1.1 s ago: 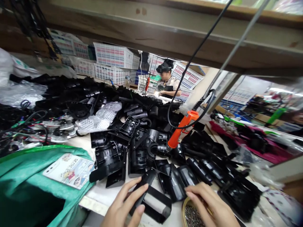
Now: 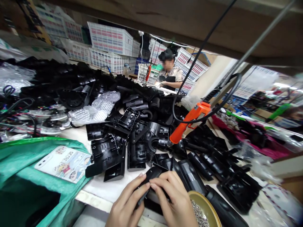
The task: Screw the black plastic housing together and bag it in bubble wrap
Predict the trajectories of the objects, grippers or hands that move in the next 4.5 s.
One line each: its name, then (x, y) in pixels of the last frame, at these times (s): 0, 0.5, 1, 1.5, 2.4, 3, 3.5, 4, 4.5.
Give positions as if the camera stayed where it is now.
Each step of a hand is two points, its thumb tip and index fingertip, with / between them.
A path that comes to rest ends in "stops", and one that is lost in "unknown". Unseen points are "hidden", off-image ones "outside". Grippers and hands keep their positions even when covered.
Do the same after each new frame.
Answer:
black plastic housing: (151, 186) (151, 191) (155, 195) (155, 195) (139, 193) (134, 193) (135, 194) (135, 193) (133, 195)
orange electric screwdriver: (189, 123) (189, 123) (189, 123) (189, 123) (207, 156) (164, 150) (169, 153) (180, 154) (199, 198)
left hand: (140, 198)/(150, 185) (137, 196)/(149, 186) (136, 196)/(149, 184) (136, 196)/(150, 187) (118, 196)/(130, 187) (113, 196)/(125, 188) (114, 198)/(125, 188) (117, 198)/(126, 186) (124, 204)/(128, 192)
right hand: (156, 185)/(151, 185) (157, 189)/(149, 183) (171, 176)/(163, 169) (173, 165)/(169, 166) (183, 153)/(184, 147) (148, 152)/(152, 148) (153, 152)/(157, 150) (161, 151)/(165, 148) (207, 173)/(191, 166)

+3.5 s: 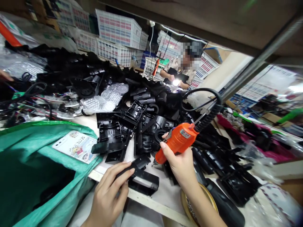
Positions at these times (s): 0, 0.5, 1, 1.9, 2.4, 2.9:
orange electric screwdriver: (176, 143) (188, 144) (209, 178) (177, 169) (174, 168) (192, 159)
left hand: (122, 180)/(133, 171) (125, 180)/(134, 170) (132, 184)/(136, 175) (133, 183)/(134, 184) (134, 182)/(133, 178) (129, 178)/(137, 170)
right hand: (162, 142)/(164, 140) (169, 141)/(172, 138) (215, 159)/(201, 152) (177, 145)/(166, 151) (174, 155)/(167, 151) (196, 147)/(190, 138)

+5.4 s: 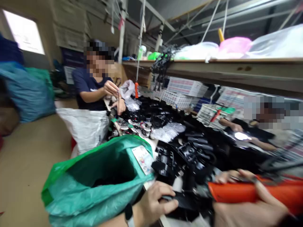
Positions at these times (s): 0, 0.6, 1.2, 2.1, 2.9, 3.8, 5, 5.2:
black plastic housing: (182, 203) (175, 204) (176, 202) (172, 201) (172, 202) outside outside outside
orange electric screwdriver: (256, 194) (274, 202) (261, 195) (248, 182) (242, 187) (295, 197) stops
left hand: (174, 205)/(179, 204) (166, 202)/(170, 210) (165, 200)/(169, 206) (167, 201)/(171, 208) (162, 197)/(172, 204) (179, 209)/(183, 207) outside outside
right hand: (262, 189)/(245, 177) (256, 185)/(239, 176) (242, 181)/(229, 173) (216, 167)/(210, 167) (221, 173)/(211, 170) outside outside outside

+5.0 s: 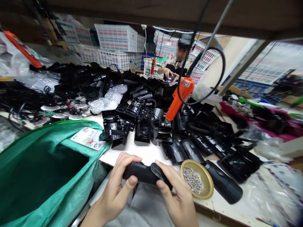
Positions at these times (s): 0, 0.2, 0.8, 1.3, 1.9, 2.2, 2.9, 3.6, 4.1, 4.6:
black plastic housing: (147, 175) (146, 175) (141, 167) (141, 170) (139, 173) (139, 168) (146, 159) (144, 148) (133, 152) (141, 150)
left hand: (134, 175)/(139, 161) (131, 181)/(139, 162) (122, 161)/(127, 148) (124, 166)/(128, 149) (129, 183)/(131, 166) (131, 167)/(131, 161) (135, 158)/(136, 155) (134, 149)/(137, 149) (134, 149)/(139, 151) (134, 150)/(139, 154)
right hand: (157, 181)/(155, 163) (157, 185)/(155, 165) (158, 173)/(156, 162) (162, 175)/(156, 165) (163, 178)/(155, 167) (161, 174)/(154, 164) (187, 175)/(188, 179) (154, 154)/(152, 158) (137, 149)/(133, 149) (205, 100)/(200, 106)

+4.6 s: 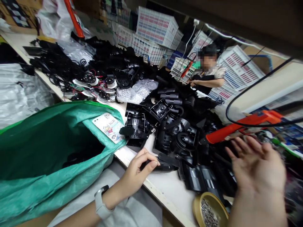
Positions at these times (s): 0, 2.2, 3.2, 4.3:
black plastic housing: (162, 163) hidden (162, 173) (159, 173)
orange electric screwdriver: (242, 126) (270, 173) (273, 170) (271, 150)
right hand: (263, 139)/(249, 140) (264, 159)/(233, 148) (290, 158)/(254, 147) (220, 140)/(209, 137)

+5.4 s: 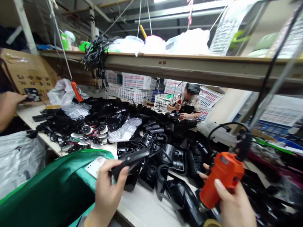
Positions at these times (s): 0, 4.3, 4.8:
orange electric screwdriver: (222, 180) (203, 140) (203, 140)
clear bubble wrap bag: (125, 130) (140, 105) (170, 179)
left hand: (125, 168)/(123, 163) (130, 82)/(131, 84) (174, 148)/(173, 144)

